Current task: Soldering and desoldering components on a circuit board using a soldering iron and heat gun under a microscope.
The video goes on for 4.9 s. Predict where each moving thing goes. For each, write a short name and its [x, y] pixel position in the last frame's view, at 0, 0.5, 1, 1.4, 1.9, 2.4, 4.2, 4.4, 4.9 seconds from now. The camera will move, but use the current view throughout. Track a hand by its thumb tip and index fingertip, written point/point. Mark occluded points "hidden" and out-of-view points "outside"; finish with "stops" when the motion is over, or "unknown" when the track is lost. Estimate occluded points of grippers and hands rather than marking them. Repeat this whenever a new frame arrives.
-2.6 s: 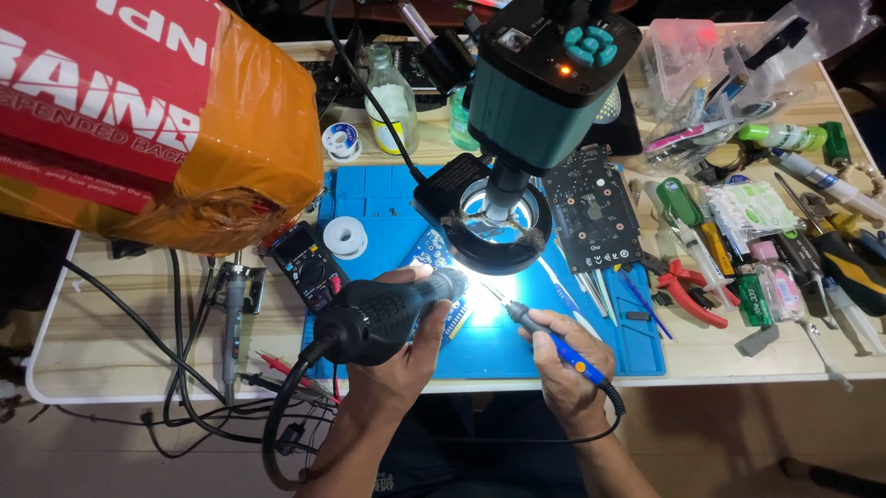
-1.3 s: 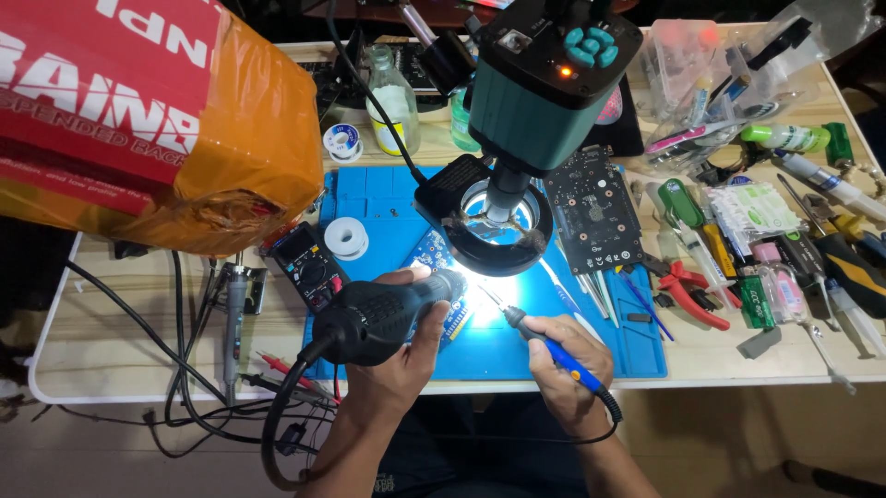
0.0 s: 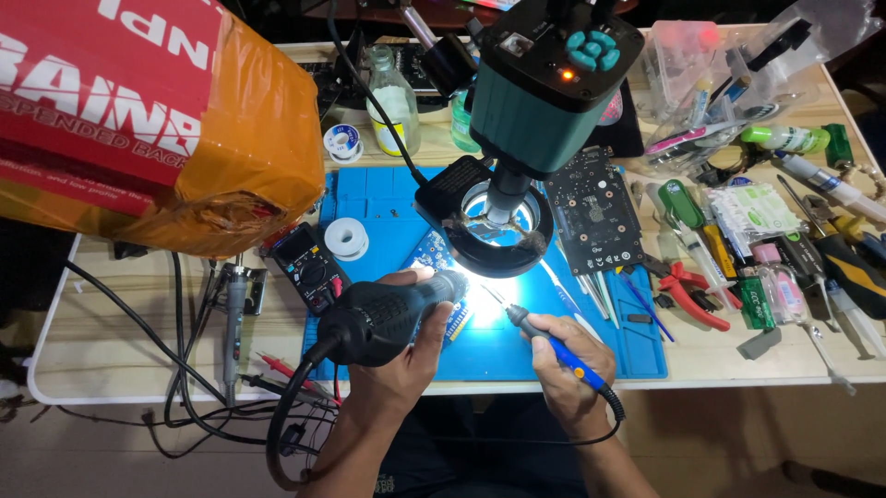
black heat gun: [386, 313] [383, 314] [377, 321] [378, 321] [376, 319] [379, 318] outside outside [30, 257]
left hand: [448, 310]/[421, 279] [445, 309]/[418, 278] [442, 311]/[415, 280] [442, 313]/[415, 281] [442, 311]/[414, 279] [443, 310]/[414, 279] outside outside [29, 254]/[28, 237]

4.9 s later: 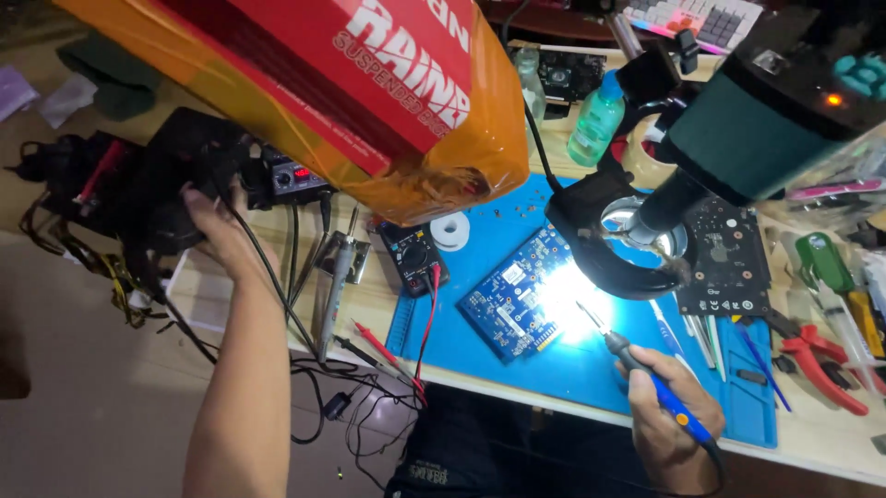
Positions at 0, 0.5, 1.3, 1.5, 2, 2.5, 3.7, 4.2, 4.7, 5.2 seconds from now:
black heat gun: [187, 196] [224, 202] [258, 193] [266, 197] [268, 205] stops
blue-handled soldering iron: [655, 383] [654, 382] [654, 382] [651, 378] [656, 379] [667, 377] [670, 378] [672, 372] [670, 372] [676, 381]
blue circuit board: [526, 296] [526, 296] [526, 296] [526, 296] [526, 296] [526, 296] [478, 288] [392, 416] [168, 239] [191, 243]
left hand: [190, 194]/[188, 180] [181, 240]/[226, 198] [243, 216]/[222, 205] [262, 225]/[250, 194] [249, 243]/[247, 224] [436, 360]/[413, 323] [507, 368]/[452, 267] outside/[343, 385] [216, 277]/[166, 278] [216, 295]/[195, 292]
right hand: [635, 368]/[633, 349] [635, 369]/[633, 350] [637, 364]/[629, 348] [635, 363]/[630, 346] [640, 365]/[637, 344] [653, 365]/[652, 342] [654, 364]/[654, 342] [661, 360]/[658, 337] [660, 361]/[658, 333] [665, 368]/[665, 343]

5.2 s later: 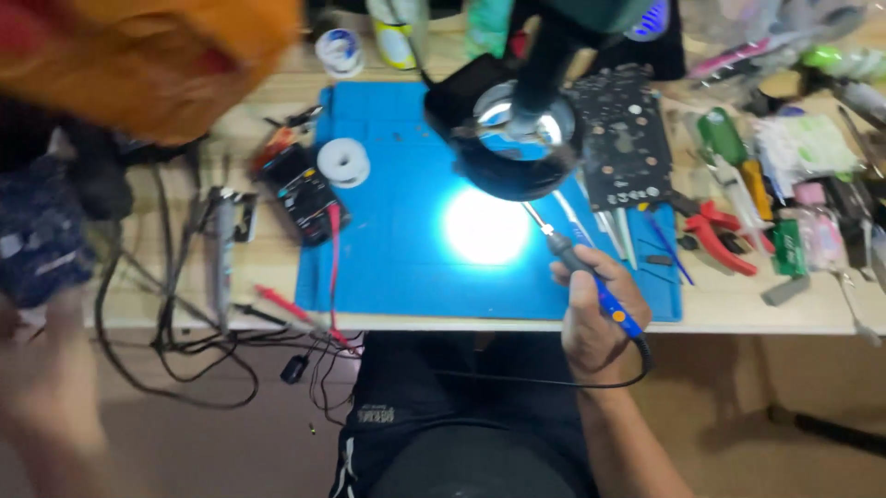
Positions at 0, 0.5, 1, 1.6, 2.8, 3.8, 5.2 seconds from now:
blue-handled soldering iron: [594, 284] [698, 306] [705, 309] [702, 316] [578, 272] [575, 273] [572, 279]
blue circuit board: [39, 232] [55, 243] stops
black circuit board: [622, 140] [622, 140] [629, 136] [630, 133] [493, 256] [485, 268] [495, 283]
left hand: [68, 290]/[37, 291] [518, 195]/[516, 190] [587, 150]/[565, 126] [566, 142]/[548, 126] [455, 260]/[444, 235] [443, 268]/[439, 242] [452, 285]/[452, 259]
right hand: [582, 273]/[581, 248] [694, 302]/[700, 275] [700, 306]/[707, 278] [694, 317]/[709, 290] [560, 253]/[558, 232] [555, 255]/[551, 234] [552, 264]/[546, 243]

